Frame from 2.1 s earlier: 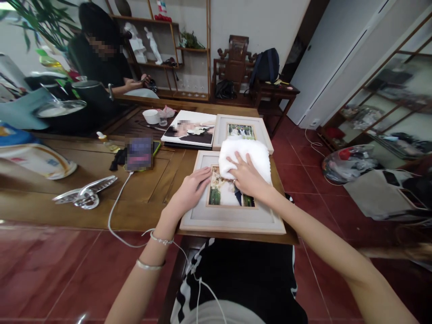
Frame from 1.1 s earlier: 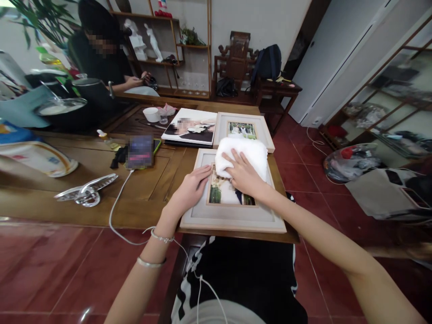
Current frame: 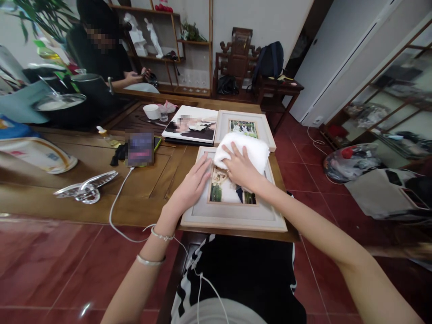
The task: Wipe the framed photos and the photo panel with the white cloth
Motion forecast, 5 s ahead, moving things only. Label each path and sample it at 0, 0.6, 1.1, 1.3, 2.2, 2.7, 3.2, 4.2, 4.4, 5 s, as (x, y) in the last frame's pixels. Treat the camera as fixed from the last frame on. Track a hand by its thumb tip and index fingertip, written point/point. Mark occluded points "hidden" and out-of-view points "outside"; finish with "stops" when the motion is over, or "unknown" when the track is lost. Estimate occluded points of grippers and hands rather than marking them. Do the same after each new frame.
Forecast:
white fluffy cloth: (242, 154) (231, 190) (268, 180) (285, 176) (247, 153) (279, 176) (276, 188) (273, 213) (268, 205) (259, 160)
left hand: (211, 174)/(214, 159) (207, 175)/(213, 161) (214, 179)/(217, 166) stops
right hand: (230, 171)/(221, 164) (218, 215)/(209, 215) unknown

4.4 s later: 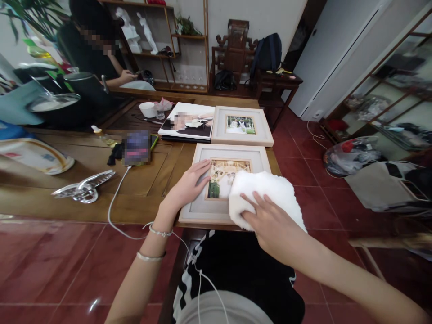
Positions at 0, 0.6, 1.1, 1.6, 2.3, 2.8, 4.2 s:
white fluffy cloth: (265, 200) (256, 156) (268, 219) (258, 148) (262, 210) (257, 166) (251, 149)
right hand: (261, 225)/(240, 215) (250, 171)/(236, 164) (270, 247)/(240, 238) (254, 167)/(239, 160) (260, 237)/(237, 230) (248, 183)/(235, 173) (243, 164)/(231, 155)

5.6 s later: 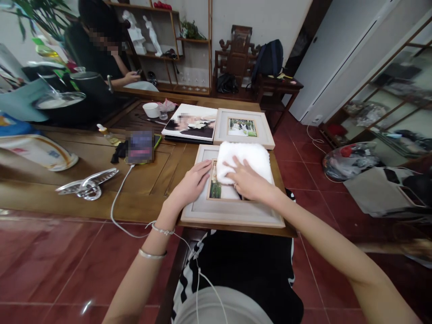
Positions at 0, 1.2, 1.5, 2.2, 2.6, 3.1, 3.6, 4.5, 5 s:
white fluffy cloth: (244, 165) (236, 155) (228, 174) (274, 202) (281, 164) (222, 151) (259, 152) (289, 219) (269, 153)
left hand: (210, 173)/(216, 165) (209, 170)/(213, 159) (201, 168)/(207, 153) (210, 173)/(214, 163) (212, 175)/(218, 167) stops
right hand: (240, 181)/(224, 177) (230, 170)/(215, 164) (214, 195)/(201, 185) (261, 223)/(248, 222) (291, 176)/(278, 169) (223, 165)/(211, 163) (257, 168)/(244, 167) (287, 243)/(262, 236) (264, 167)/(251, 157)

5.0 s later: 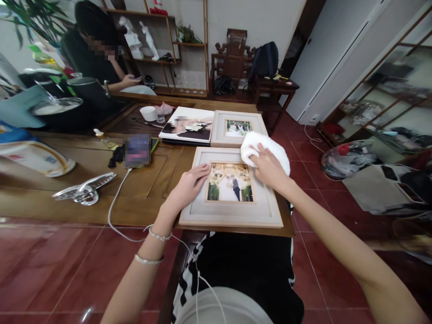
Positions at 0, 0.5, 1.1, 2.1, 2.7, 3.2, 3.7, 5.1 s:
white fluffy cloth: (265, 154) (278, 199) (226, 207) (223, 207) (226, 162) (241, 103) (216, 152) (276, 218)
left hand: (209, 176)/(214, 172) (209, 176)/(215, 172) (205, 175)/(213, 171) (202, 170)/(209, 162) (204, 171)/(207, 158) (211, 181)/(215, 170) stops
right hand: (261, 168)/(248, 158) (277, 222)/(256, 216) (202, 229)/(202, 227) (206, 236)/(199, 229) (213, 184)/(203, 174) (245, 132)/(229, 125) (226, 166)/(214, 168) (280, 248)/(254, 240)

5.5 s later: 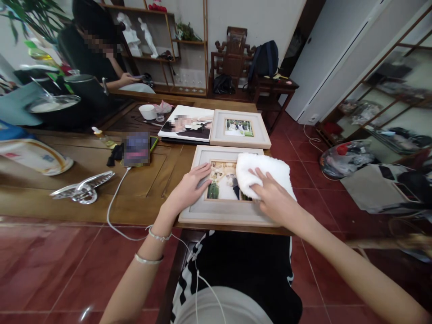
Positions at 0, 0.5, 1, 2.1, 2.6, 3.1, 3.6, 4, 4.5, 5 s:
white fluffy cloth: (264, 177) (262, 167) (272, 214) (266, 173) (276, 220) (264, 167) (263, 162) (271, 217) (266, 163) (258, 172)
right hand: (266, 198)/(247, 189) (255, 183)/(246, 177) (273, 236)/(253, 232) (259, 187)/(246, 181) (272, 239)/(251, 234) (263, 181)/(252, 174) (258, 176)/(247, 174) (270, 235)/(252, 236) (257, 174)/(249, 163) (250, 187)/(238, 184)

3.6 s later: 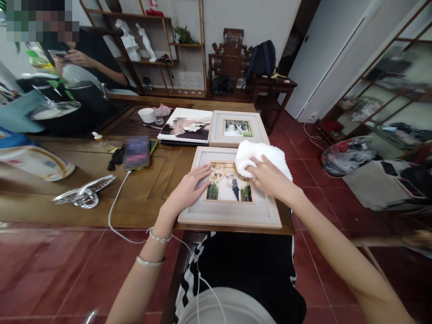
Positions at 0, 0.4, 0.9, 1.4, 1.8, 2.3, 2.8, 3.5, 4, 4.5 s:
white fluffy cloth: (263, 162) (271, 217) (265, 162) (258, 172) (275, 207) (235, 207) (273, 205) (229, 198) (231, 141) (223, 167)
left hand: (212, 181)/(215, 170) (211, 180)/(215, 168) (211, 179)/(215, 168) (210, 178)/(215, 168) (211, 178)/(215, 168) (208, 178)/(215, 168) (209, 178)/(214, 168) (205, 174)/(213, 166) (206, 175)/(211, 163) (204, 174)/(203, 155)
right hand: (257, 176)/(247, 174) (271, 235)/(253, 236) (256, 174)/(248, 163) (250, 188)/(238, 184) (274, 227)/(257, 229) (220, 236)/(212, 229) (268, 231)/(251, 227) (214, 223)/(208, 218) (223, 153)/(216, 150) (210, 188)/(203, 182)

